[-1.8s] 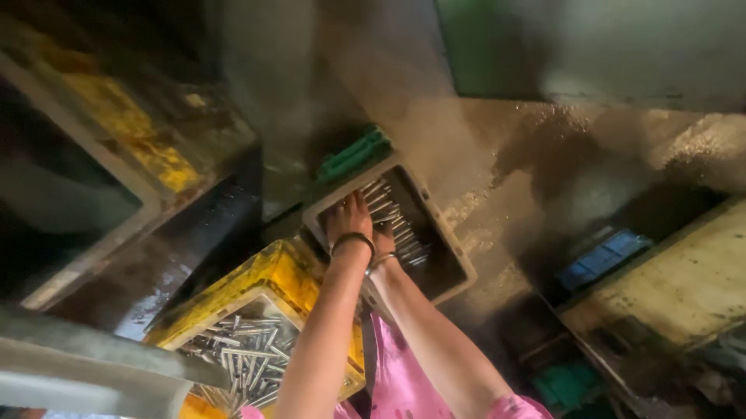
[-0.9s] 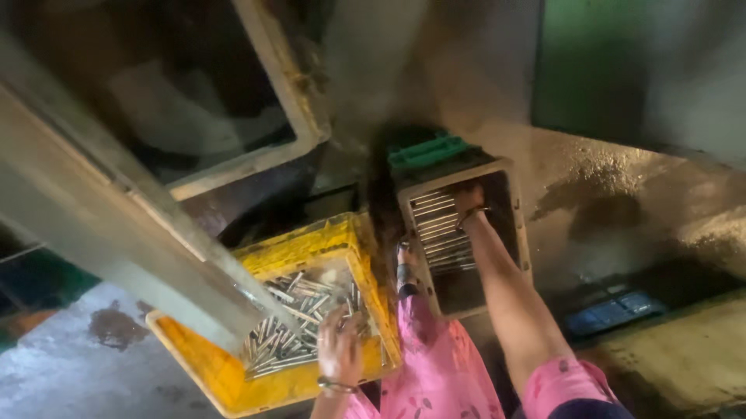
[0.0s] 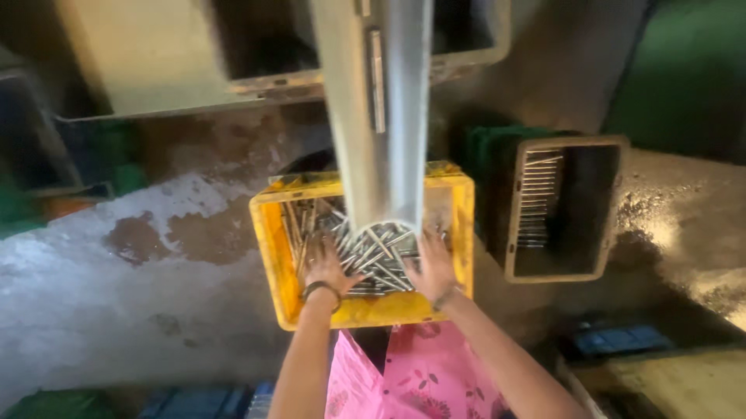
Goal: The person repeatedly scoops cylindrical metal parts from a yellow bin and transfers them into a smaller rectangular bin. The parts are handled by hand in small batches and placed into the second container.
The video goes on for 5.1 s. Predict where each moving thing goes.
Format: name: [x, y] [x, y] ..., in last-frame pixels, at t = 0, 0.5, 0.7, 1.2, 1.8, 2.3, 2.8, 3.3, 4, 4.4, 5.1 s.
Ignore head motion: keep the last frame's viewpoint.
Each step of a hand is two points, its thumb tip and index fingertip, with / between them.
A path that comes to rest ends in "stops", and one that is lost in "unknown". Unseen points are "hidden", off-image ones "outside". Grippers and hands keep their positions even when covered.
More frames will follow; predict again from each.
bunch of metal rods: hidden hidden hidden hidden [345, 264] [378, 261] [408, 259] [384, 267] [389, 270] [396, 240] [442, 285]
left hand: [362, 279]/[323, 228] [365, 287]/[342, 241] [368, 282]/[344, 239] [347, 272]/[347, 243] [344, 282]/[322, 252] [366, 287]/[352, 257] [386, 269]/[371, 245] [370, 277]/[346, 243] [383, 292]/[377, 270] [381, 231]/[368, 214] [436, 293]/[424, 257]
right hand: [409, 257]/[415, 225] [374, 248]/[396, 219] [384, 239]/[398, 233] [421, 272]/[418, 248] [398, 278]/[382, 256] [407, 277]/[394, 265] [407, 247]/[440, 236] [402, 263]/[412, 236] [389, 288]/[407, 256] [423, 215]/[421, 208] [443, 292]/[453, 272]

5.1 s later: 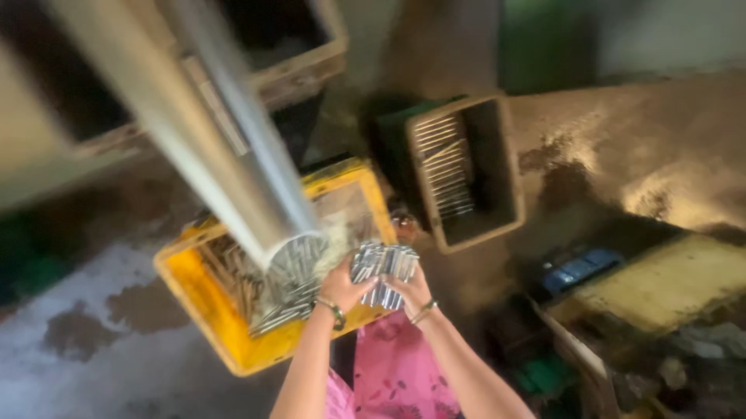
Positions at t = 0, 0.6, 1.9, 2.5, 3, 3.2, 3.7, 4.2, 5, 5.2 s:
bunch of metal rods: [384, 270] [464, 195] [435, 197] hidden hidden hidden hidden hidden hidden hidden
left hand: [378, 279]/[359, 250] [464, 194]/[461, 181] [368, 256]/[377, 237] [272, 295]/[268, 281] [247, 284]/[211, 274] [264, 277]/[213, 266] [266, 263]/[200, 260] [266, 263]/[225, 248] [274, 267]/[234, 251] [276, 267]/[235, 250]
right hand: [386, 276]/[392, 256] [460, 197]/[470, 191] [450, 182]/[459, 192] [448, 134]/[458, 148] [320, 247]/[330, 215] [279, 261]/[315, 217] [268, 268]/[294, 219] [278, 261]/[290, 216] [283, 259]/[283, 224] [280, 248]/[277, 228]

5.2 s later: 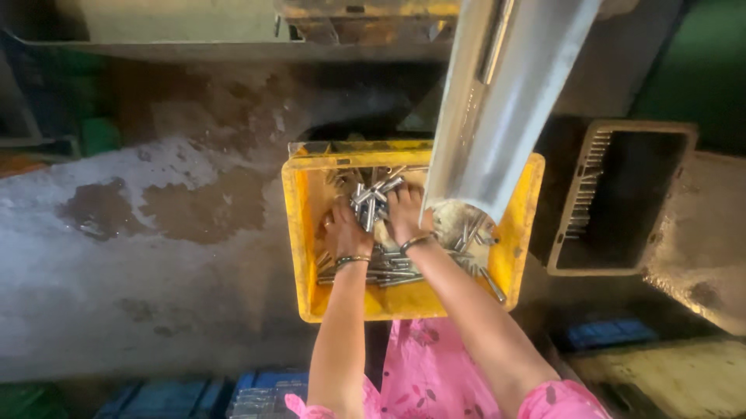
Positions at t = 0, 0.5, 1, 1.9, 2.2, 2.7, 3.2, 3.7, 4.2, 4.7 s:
bunch of metal rods: [372, 203] [386, 233] [427, 252] [432, 216] [432, 249] [494, 279] [643, 248] [610, 229] [635, 217] hidden
left hand: [369, 229]/[336, 195] [371, 246]/[338, 225] [420, 260]/[411, 228] [420, 197]/[391, 179] [425, 258]/[395, 224] [482, 286]/[451, 251] [608, 257]/[598, 230] [579, 224]/[583, 202] [575, 244]/[585, 230] [366, 260]/[345, 228]
right hand: [390, 213]/[394, 191] [417, 248]/[428, 225] [432, 257]/[431, 239] [442, 204]/[456, 183] [425, 261]/[447, 233] [471, 289]/[483, 268] [596, 254]/[595, 244] [576, 243]/[581, 241] [583, 189]/[574, 189] [535, 243]/[534, 217]

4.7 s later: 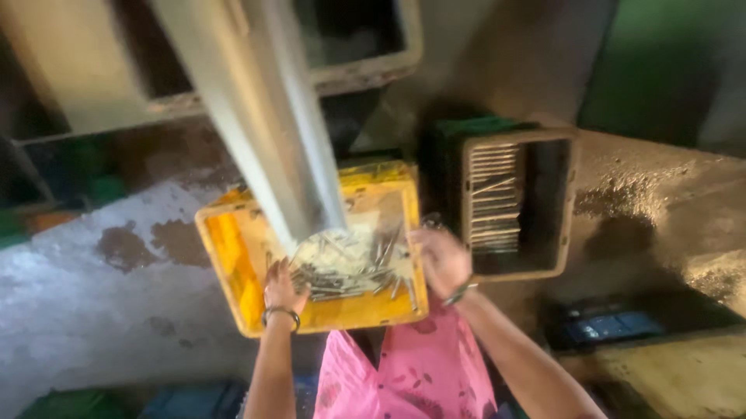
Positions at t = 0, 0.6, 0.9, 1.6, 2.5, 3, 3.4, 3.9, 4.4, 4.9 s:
bunch of metal rods: hidden hidden hidden hidden hidden [314, 267] [310, 265] [310, 276] [335, 265] [332, 247]
left hand: [307, 283]/[284, 257] [308, 309]/[287, 269] [310, 308]/[302, 274] [306, 307]/[305, 283] [307, 314]/[311, 299] [312, 314]/[313, 299] [318, 317]/[321, 303] [305, 315]/[305, 288] [324, 284]/[321, 274] [317, 253]/[304, 233]
right hand: [423, 252]/[422, 229] [356, 259]/[379, 227] [356, 274]/[348, 251] [318, 249]/[308, 207] [323, 252]/[314, 216] [330, 274]/[315, 239] [327, 262]/[314, 239] [327, 276]/[328, 245] [348, 288]/[357, 263] [346, 249]/[368, 243]

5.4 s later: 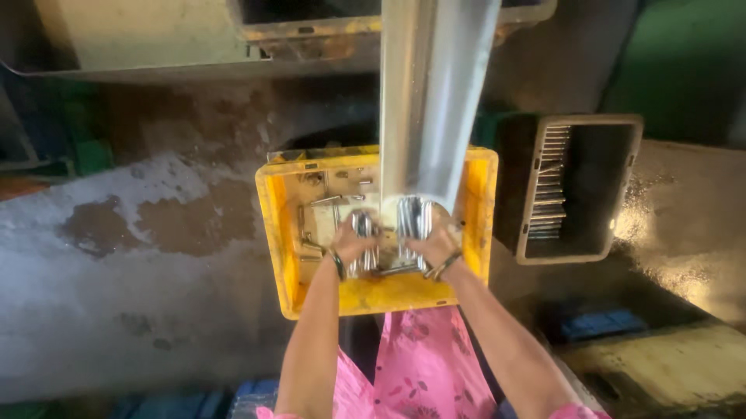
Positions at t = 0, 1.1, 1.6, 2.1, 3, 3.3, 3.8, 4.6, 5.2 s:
bunch of metal rods: [389, 235] [560, 202] [543, 184] [506, 195] hidden hidden hidden hidden hidden
left hand: [375, 231]/[368, 212] [567, 179]/[549, 183] [556, 161]/[570, 134] [460, 240]/[466, 225] [331, 219]/[336, 188] [342, 241]/[347, 206] [325, 206]/[308, 180] [330, 216]/[324, 194] [347, 234]/[337, 221]
right hand: [401, 239]/[423, 217] [553, 194]/[565, 191] [514, 189]/[524, 187] [542, 158]/[532, 156] [394, 205]/[399, 200] [392, 247]/[399, 221] [334, 211]/[326, 181] [369, 219]/[353, 197] [381, 233]/[361, 219]

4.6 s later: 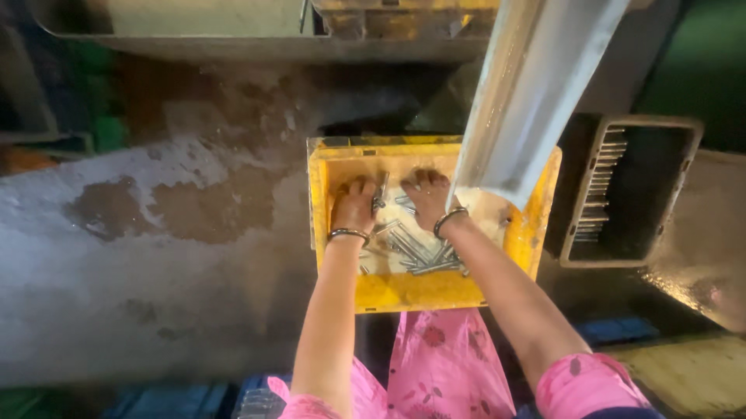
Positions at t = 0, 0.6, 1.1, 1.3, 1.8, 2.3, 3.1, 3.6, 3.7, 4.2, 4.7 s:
bunch of metal rods: hidden hidden hidden hidden hidden [406, 251] [364, 259] [377, 269] [379, 266] [381, 258] [383, 257]
bunch of metal rods: hidden hidden hidden hidden hidden hidden hidden [404, 211] [401, 205] [439, 225] [443, 192]
left hand: [376, 202]/[372, 178] [395, 223]/[384, 208] [399, 265]/[380, 211] [385, 246]/[376, 213] [392, 240]/[395, 229] [399, 245]/[402, 240] [383, 265]/[366, 254] [390, 272]/[364, 256] [390, 270]/[367, 258] [384, 260]/[368, 251] [383, 259]/[367, 251]
right hand: [419, 209]/[403, 184] [432, 225]/[412, 208] [405, 180]/[394, 174] [373, 200]/[373, 174] [385, 197]/[386, 181] [411, 210]/[404, 180] [396, 230]/[397, 197] [399, 213]/[395, 199] [402, 215]/[399, 197] [428, 233]/[440, 209] [431, 192]/[432, 193]

